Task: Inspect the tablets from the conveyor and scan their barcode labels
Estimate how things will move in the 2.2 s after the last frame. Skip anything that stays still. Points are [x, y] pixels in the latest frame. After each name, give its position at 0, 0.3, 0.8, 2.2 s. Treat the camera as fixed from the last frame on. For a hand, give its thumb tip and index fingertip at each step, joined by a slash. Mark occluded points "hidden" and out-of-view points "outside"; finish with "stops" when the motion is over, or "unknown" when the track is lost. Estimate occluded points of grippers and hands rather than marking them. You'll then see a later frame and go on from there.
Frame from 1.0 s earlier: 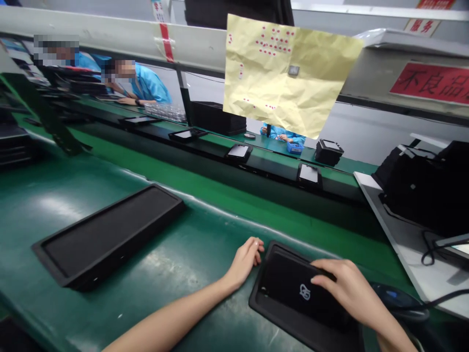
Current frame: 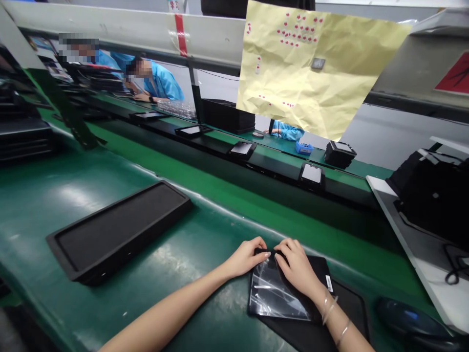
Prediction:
black tablet: [290, 286] [290, 286] [290, 286] [302, 282]
left hand: [270, 254]/[267, 253] [269, 254]/[272, 253] [264, 240]/[266, 242] [276, 257]/[274, 257]
right hand: [278, 254]/[273, 252] [278, 255]/[273, 251] [279, 252]/[273, 251] [319, 242]/[318, 229]

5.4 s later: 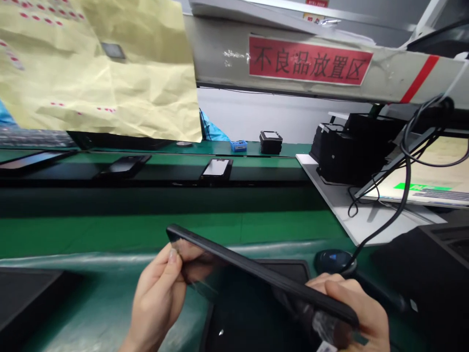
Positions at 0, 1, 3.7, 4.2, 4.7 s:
black tablet: [260, 293] [277, 298] hidden [249, 330] [250, 300]
left hand: [190, 255]/[196, 254] [236, 258]/[232, 258] unknown
right hand: outside/[328, 283] [335, 338]/[312, 265] unknown

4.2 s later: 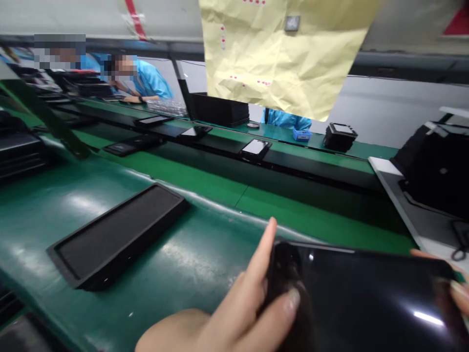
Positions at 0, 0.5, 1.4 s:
black tablet: [363, 308] [309, 278] [308, 279]
corded barcode scanner: [453, 321] [453, 321] [410, 326]
left hand: [294, 299]/[272, 225] [295, 246]/[288, 235] [290, 247]/[283, 233]

